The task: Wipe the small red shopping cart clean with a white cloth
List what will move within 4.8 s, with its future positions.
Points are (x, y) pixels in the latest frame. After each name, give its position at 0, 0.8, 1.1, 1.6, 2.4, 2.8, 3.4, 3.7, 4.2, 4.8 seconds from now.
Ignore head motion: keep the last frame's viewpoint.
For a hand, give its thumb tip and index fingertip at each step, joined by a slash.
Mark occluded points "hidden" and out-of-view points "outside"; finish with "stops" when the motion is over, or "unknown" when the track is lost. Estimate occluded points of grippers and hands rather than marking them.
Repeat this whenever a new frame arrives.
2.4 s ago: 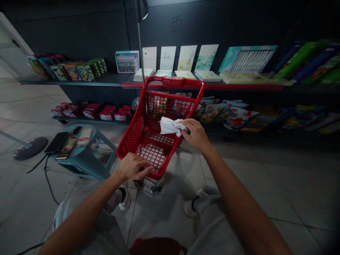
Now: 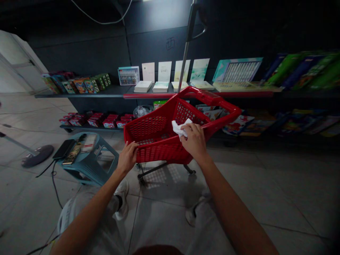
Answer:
white cloth: (181, 127) (185, 119) (186, 134) (145, 145) (187, 116) (177, 123) stops
left hand: (136, 151)/(139, 147) (133, 145)/(137, 139) (131, 148)/(137, 141) (131, 148)/(137, 140) (87, 154)/(85, 151) (74, 165)/(66, 160) (75, 165)/(70, 162) (75, 165)/(69, 161) (75, 166)/(69, 161) (126, 143)/(126, 135)
right hand: (183, 135)/(180, 130) (186, 132)/(183, 126) (180, 137)/(184, 134) (142, 154)/(142, 149) (183, 128)/(182, 123) (173, 132)/(171, 130) (173, 129)/(172, 127) (173, 129)/(172, 128) (173, 130)/(172, 128) (172, 134)/(170, 130)

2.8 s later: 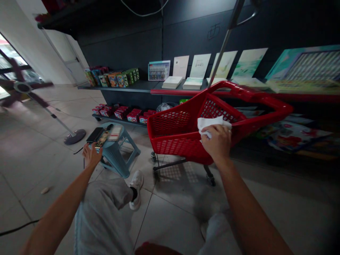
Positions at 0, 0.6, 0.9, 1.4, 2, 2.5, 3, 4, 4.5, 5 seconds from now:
white cloth: (212, 125) (210, 125) (211, 125) (211, 125) (213, 126) (247, 122) (193, 137) (178, 139) (176, 142) (176, 145)
left hand: (101, 149)/(96, 144) (102, 150)/(98, 146) (102, 150)/(98, 145) (102, 150)/(98, 145) (150, 138)/(152, 130) (164, 135)/(162, 142) (165, 137)/(163, 141) (169, 141)/(167, 141) stops
right hand: (205, 134)/(203, 132) (205, 131)/(204, 128) (206, 131)/(205, 129) (206, 132)/(204, 129) (204, 136)/(202, 131) (238, 134)/(242, 126) (184, 142)/(188, 137) (173, 150)/(177, 137) (174, 150)/(174, 141) (178, 150)/(178, 144)

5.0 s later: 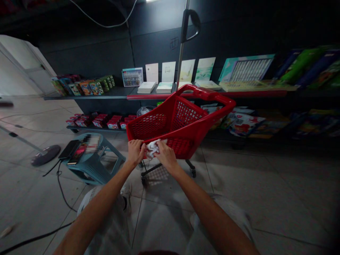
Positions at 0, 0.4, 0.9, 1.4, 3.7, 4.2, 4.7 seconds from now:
white cloth: (154, 147) (198, 129) (169, 139) (159, 142) (170, 147) stops
right hand: (157, 151)/(156, 146) (199, 132)/(205, 126) (169, 141)/(172, 137) (157, 147)/(159, 144) (169, 143)/(171, 142) (170, 140)/(170, 139) (168, 139)/(168, 139)

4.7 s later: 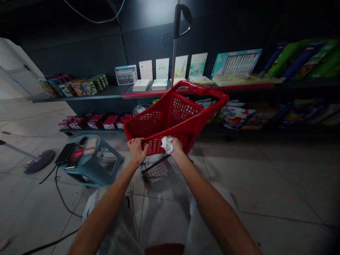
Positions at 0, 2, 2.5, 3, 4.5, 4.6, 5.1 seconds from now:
white cloth: (167, 145) (192, 140) hidden hidden (164, 127) stops
left hand: (147, 145)/(146, 140) (138, 136)/(134, 137) (139, 137)/(135, 139) (140, 137)/(135, 139) (135, 140)/(135, 141) stops
right hand: (168, 136)/(167, 136) (192, 134)/(194, 133) unknown

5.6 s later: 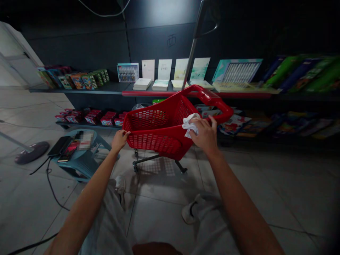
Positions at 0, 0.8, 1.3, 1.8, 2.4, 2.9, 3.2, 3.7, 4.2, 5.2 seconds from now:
small red shopping cart: (167, 130) (168, 128) (166, 128) (164, 127) (161, 129) (155, 130) (150, 129) (146, 132) (145, 132) (153, 127)
white cloth: (190, 124) (222, 123) (217, 119) (189, 119) (190, 123) (196, 124) (195, 123) (195, 126) (191, 122) (171, 127)
left hand: (129, 132)/(128, 135) (131, 133)/(131, 135) (133, 134)/(133, 127) (156, 135)/(155, 126) (149, 131)/(149, 132) (137, 127)/(137, 131) (131, 123)/(132, 129) (124, 124)/(126, 131) unknown
right hand: (191, 130)/(187, 123) (221, 126)/(226, 117) (216, 124)/(221, 112) (187, 125)/(185, 116) (189, 128)/(187, 119) (197, 128)/(196, 120) (197, 125)/(195, 118) (199, 127)/(196, 120) (195, 122)/(191, 116) (173, 132)/(168, 127)

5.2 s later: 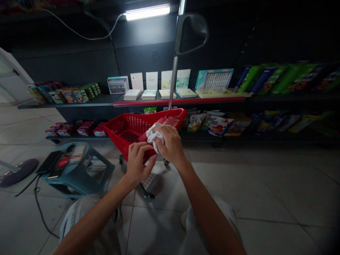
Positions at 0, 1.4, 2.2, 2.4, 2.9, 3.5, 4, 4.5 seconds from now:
small red shopping cart: (139, 136) (142, 141) (137, 140) (134, 141) (132, 139) (129, 138) (127, 139) (121, 140)
white cloth: (155, 135) (181, 129) (166, 139) (160, 139) (150, 142) (153, 144) (155, 138) (146, 123)
left hand: (155, 158)/(154, 147) (119, 152)/(120, 148) (97, 140)/(100, 136) (103, 142)/(101, 133) (144, 146)/(144, 137) (138, 145)/(140, 138) (132, 143)/(133, 140) (109, 139)/(116, 142)
right hand: (157, 138)/(153, 135) (185, 128)/(183, 123) (171, 135)/(168, 131) (165, 136)/(163, 132) (154, 141)/(152, 135) (157, 140)/(154, 135) (159, 135)/(158, 129) (150, 124)/(153, 112)

